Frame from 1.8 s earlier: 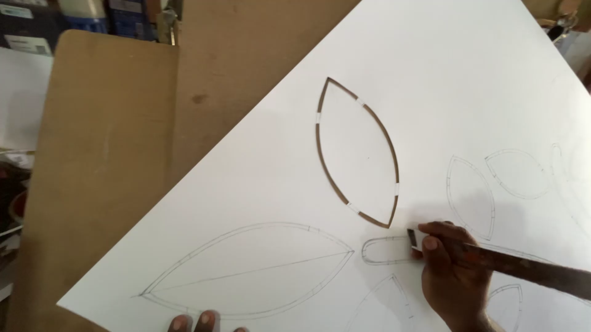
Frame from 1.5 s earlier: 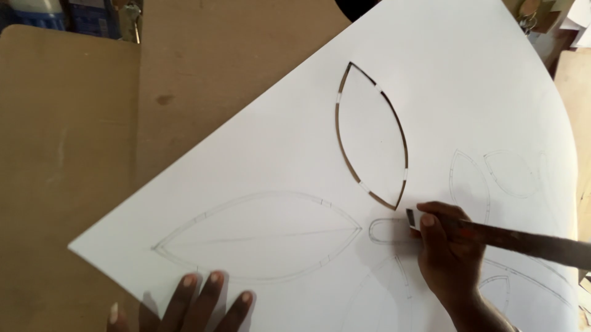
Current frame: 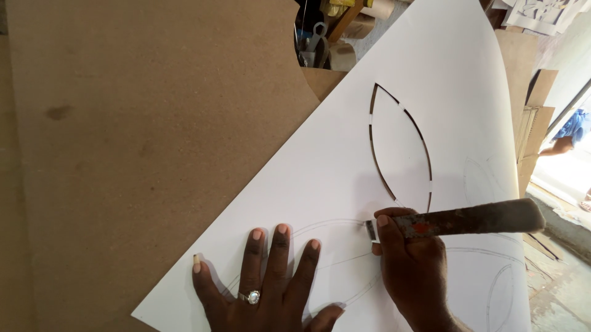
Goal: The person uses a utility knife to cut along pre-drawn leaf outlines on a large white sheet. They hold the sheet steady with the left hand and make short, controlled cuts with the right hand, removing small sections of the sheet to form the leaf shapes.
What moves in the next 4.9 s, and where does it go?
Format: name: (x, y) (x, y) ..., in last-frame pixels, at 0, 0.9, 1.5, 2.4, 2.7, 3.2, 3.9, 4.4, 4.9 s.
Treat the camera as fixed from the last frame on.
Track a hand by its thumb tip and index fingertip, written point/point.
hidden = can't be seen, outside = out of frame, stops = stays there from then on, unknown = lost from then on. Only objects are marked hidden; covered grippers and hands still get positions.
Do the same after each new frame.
long flat metal knife with a red mark: (462, 221) (467, 227) (470, 224) (481, 270) (455, 283) (448, 278) (459, 274) (455, 272) (441, 258)
left hand: (338, 309)/(312, 247) (336, 308)/(311, 247) (336, 307)/(314, 245) (323, 306)/(295, 237) stops
right hand: (383, 219)/(375, 220) (392, 223)/(385, 220) (392, 222)/(385, 225) (401, 261)/(396, 257) (375, 284)/(373, 279) (370, 282)/(367, 278) (382, 278)/(377, 274) (376, 274)/(375, 271) (372, 282)/(370, 276)

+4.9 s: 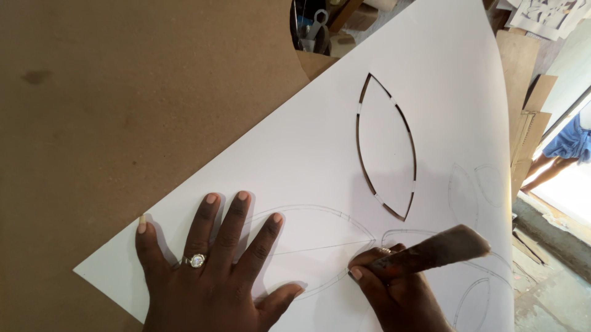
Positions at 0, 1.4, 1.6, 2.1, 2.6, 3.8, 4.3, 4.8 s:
large white sheet with leaf outlines: (388, 173) (426, 188) (435, 201) (440, 206) (379, 214) (368, 222) (373, 222) (376, 221)
long flat metal knife with a red mark: (425, 255) (440, 291) (445, 285) (441, 213) (433, 161) (409, 167) (413, 166) (421, 174)
left hand: (296, 287)/(272, 218) (332, 270)/(304, 208) (345, 275)/(324, 215) (347, 276)/(320, 215) (352, 277)/(326, 216) (350, 285)/(322, 223) stops
right hand: (353, 274)/(352, 269) (362, 278)/(363, 266) (368, 276)/(365, 266) (367, 239)/(362, 228) (369, 219)/(362, 215) (375, 235)/(372, 233) (378, 234)/(375, 230) (378, 240)/(378, 237)

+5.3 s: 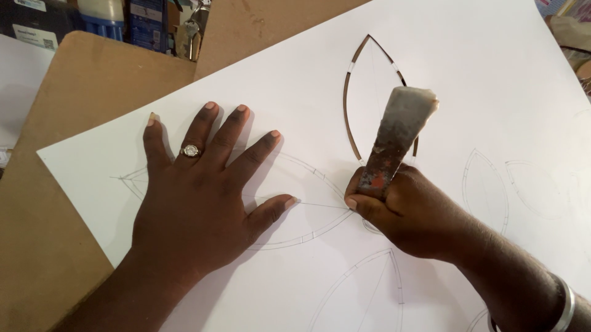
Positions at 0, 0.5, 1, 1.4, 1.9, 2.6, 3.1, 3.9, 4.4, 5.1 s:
large white sheet with leaf outlines: (328, 152) (322, 148) (317, 146) (317, 147) (312, 149) (319, 152) (324, 153) (340, 156) (386, 132) (327, 122)
long flat metal knife with a red mark: (392, 144) (405, 125) (406, 125) (406, 123) (376, 106) (386, 117) (402, 131) (411, 146) (499, 230) (481, 182)
left hand: (289, 203)/(270, 136) (292, 200)/(272, 139) (293, 200)/(273, 138) (293, 202)/(273, 137) (293, 204)/(273, 137) (292, 203)/(271, 138) (291, 203)/(269, 139) (291, 203)/(269, 138) (292, 210)/(271, 144) (283, 283)/(291, 223)
right hand: (344, 198)/(358, 208) (340, 173)/(345, 183) (338, 171)/(339, 175) (339, 170)/(341, 177) (329, 167)/(340, 177) (334, 175)/(345, 185) (345, 188)/(361, 202) (356, 199)/(364, 209) (414, 213)/(411, 205) (391, 167)/(391, 159)

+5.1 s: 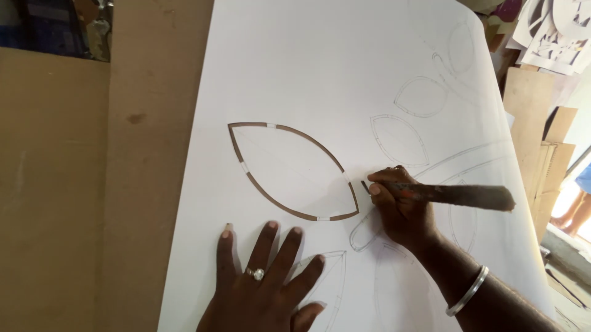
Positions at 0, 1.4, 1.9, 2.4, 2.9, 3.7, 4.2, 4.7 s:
large white sheet with leaf outlines: (323, 166) (312, 183) (309, 183) (309, 183) (313, 182) (316, 182) (313, 182) (311, 181)
long flat metal knife with a red mark: (440, 195) (409, 243) (404, 255) (406, 273) (416, 283) (420, 249) (406, 233) (408, 247)
left hand: (322, 308)/(314, 260) (302, 301)/(300, 255) (302, 297)/(298, 255) (304, 297)/(299, 256) (304, 300)/(298, 257) (308, 298)/(303, 251) (304, 295)/(300, 249) (302, 297)/(299, 252)
right hand: (373, 187)/(372, 179) (341, 251)/(340, 260) (337, 262)/(338, 273) (337, 276)/(339, 284) (347, 284)/(349, 288) (350, 244)/(350, 244) (341, 243)/(341, 251) (341, 254)/(342, 260)

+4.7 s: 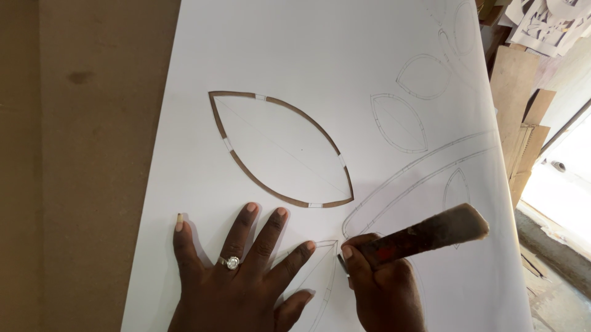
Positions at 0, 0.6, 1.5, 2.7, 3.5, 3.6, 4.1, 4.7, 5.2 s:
large white sheet with leaf outlines: (321, 164) (319, 165) (328, 167) (341, 159) (342, 155) (348, 154) (366, 145) (387, 162) (380, 156)
long flat metal knife with a red mark: (418, 239) (414, 261) (421, 273) (453, 280) (441, 274) (435, 277) (447, 247) (436, 285) (385, 277)
left hand: (308, 295)/(305, 245) (309, 297)/(302, 247) (313, 301)/(308, 249) (347, 246)/(347, 226) (256, 319)/(252, 283) (271, 320)/(264, 278) (308, 292)/(300, 243) (278, 286)/(283, 216) (200, 236)/(171, 160)
right hand: (346, 244)/(344, 251) (341, 265)/(338, 272) (352, 263)/(351, 265) (384, 253)/(382, 248) (369, 251)/(365, 244) (363, 252)/(361, 243) (377, 220)/(376, 210) (364, 253)/(362, 243) (334, 252)/(336, 243)

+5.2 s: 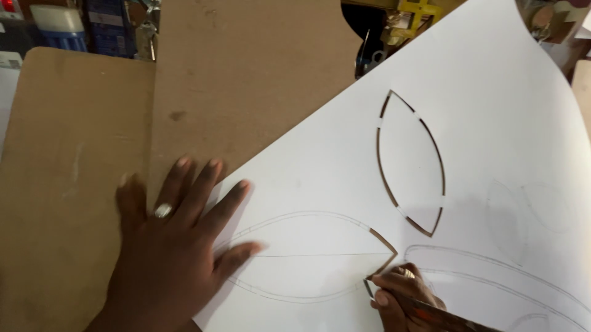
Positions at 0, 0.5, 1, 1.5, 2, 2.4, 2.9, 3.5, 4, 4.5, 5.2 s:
large white sheet with leaf outlines: (416, 189) (383, 190) (370, 187) (361, 191) (354, 187) (354, 188) (353, 190) (357, 189) (342, 165) (332, 159) (327, 148)
long flat metal knife with a red mark: (434, 315) (405, 250) (351, 270) (347, 284) (345, 272) (349, 276) (346, 282) (366, 265) (321, 212) (313, 208) (308, 201)
left hand: (258, 248)/(241, 186) (241, 286)/(197, 217) (241, 283)/(243, 260) (249, 289)/(248, 287) (250, 284)/(240, 288) (250, 282)/(252, 274) (250, 278)/(246, 279) (234, 278)/(222, 264) (233, 301)/(205, 266) stops
right hand: (379, 283)/(382, 274) (322, 259)/(323, 250) (258, 293)/(265, 260) (262, 315)/(260, 264) (259, 303)/(263, 270) (264, 292)/(270, 268) (262, 292)/(266, 270) (280, 268)/(283, 257) (241, 232)/(243, 225) (231, 229)/(239, 224) (227, 224)/(237, 223)

